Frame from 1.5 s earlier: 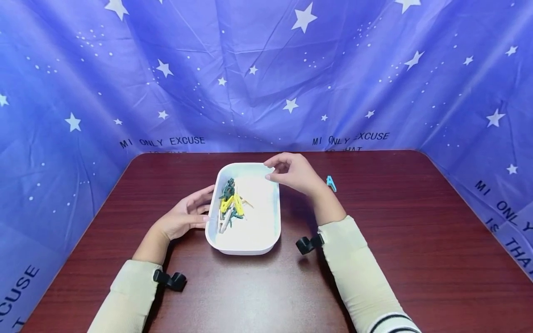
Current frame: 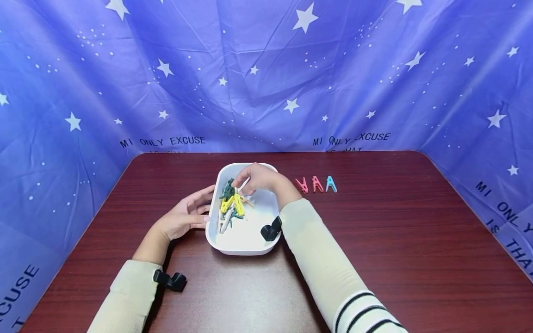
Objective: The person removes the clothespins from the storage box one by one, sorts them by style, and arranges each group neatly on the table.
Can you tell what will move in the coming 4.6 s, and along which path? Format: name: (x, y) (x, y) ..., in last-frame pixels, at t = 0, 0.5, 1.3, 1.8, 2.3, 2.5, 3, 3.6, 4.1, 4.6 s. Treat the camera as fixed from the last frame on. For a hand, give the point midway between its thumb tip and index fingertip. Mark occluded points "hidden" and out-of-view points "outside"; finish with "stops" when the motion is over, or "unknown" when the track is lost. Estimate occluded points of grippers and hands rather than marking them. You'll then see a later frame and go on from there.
yellow clothespin: (238, 205) (238, 205) (240, 206) (240, 202) (248, 197) (251, 194) (264, 188) (287, 184) (307, 184) (322, 183)
right hand: (241, 191) (239, 199) (242, 200) (244, 194) (254, 188) (257, 186) (272, 181) (297, 179) (318, 178) (333, 177)

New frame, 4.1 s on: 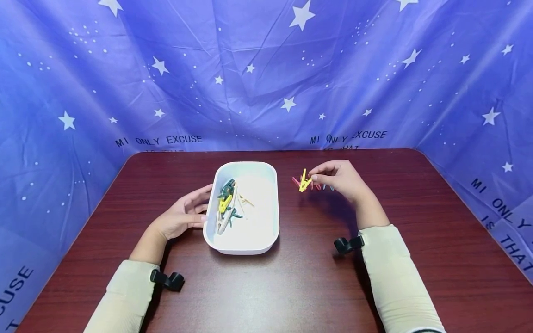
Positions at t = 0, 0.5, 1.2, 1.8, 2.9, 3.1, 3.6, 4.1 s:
yellow clothespin: (305, 182) (319, 182) (334, 182) (343, 184) (339, 181) stops
right hand: (315, 177) (330, 176) (345, 177) (352, 180) (347, 177) (346, 176) (346, 174) (340, 170)

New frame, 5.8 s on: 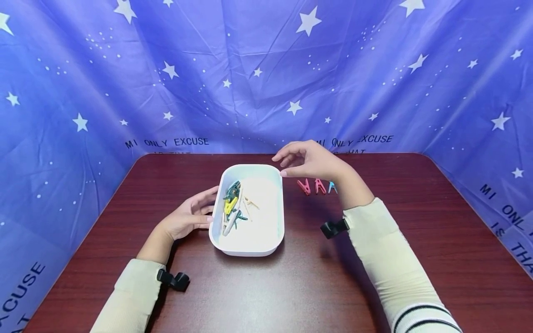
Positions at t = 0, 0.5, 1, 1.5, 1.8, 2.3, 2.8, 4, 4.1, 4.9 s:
right hand: (281, 169) (262, 171) (246, 179) (237, 188) (236, 197) (241, 199) (240, 203) (238, 201) (239, 200) (245, 195)

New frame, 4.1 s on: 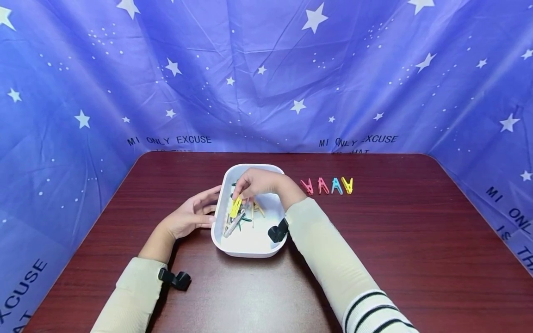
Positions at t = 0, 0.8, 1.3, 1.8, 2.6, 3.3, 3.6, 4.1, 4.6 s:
yellow clothespin: (236, 207) (242, 201) (254, 199) (270, 198) (294, 192) (319, 186) (330, 186) (347, 185) (365, 186)
right hand: (241, 200) (248, 195) (262, 195) (277, 197) (302, 188) (328, 182) (340, 179) (358, 176) (376, 177)

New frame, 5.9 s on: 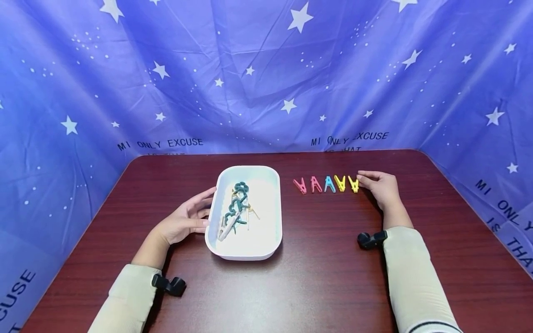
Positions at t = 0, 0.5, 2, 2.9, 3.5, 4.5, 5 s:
right hand: (364, 174) (365, 174) (313, 165) (268, 165) (248, 166) (245, 192) (245, 196)

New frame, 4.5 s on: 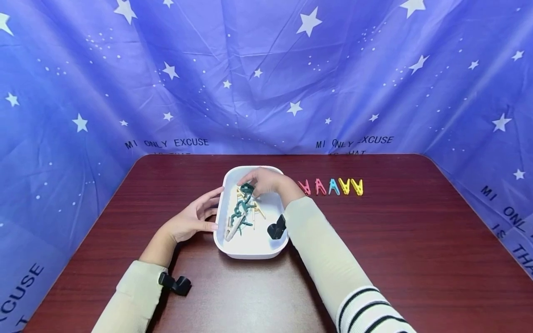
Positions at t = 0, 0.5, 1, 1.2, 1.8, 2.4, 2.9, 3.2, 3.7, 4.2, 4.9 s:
dark green round clip: (247, 190) (247, 193) (243, 186) (242, 182) (248, 173) (264, 180) (280, 187) (291, 190) (306, 197) (316, 204) (318, 209)
right hand: (250, 192) (250, 196) (246, 188) (245, 183) (250, 175) (268, 180) (283, 188) (294, 191) (309, 197) (321, 206) (328, 209)

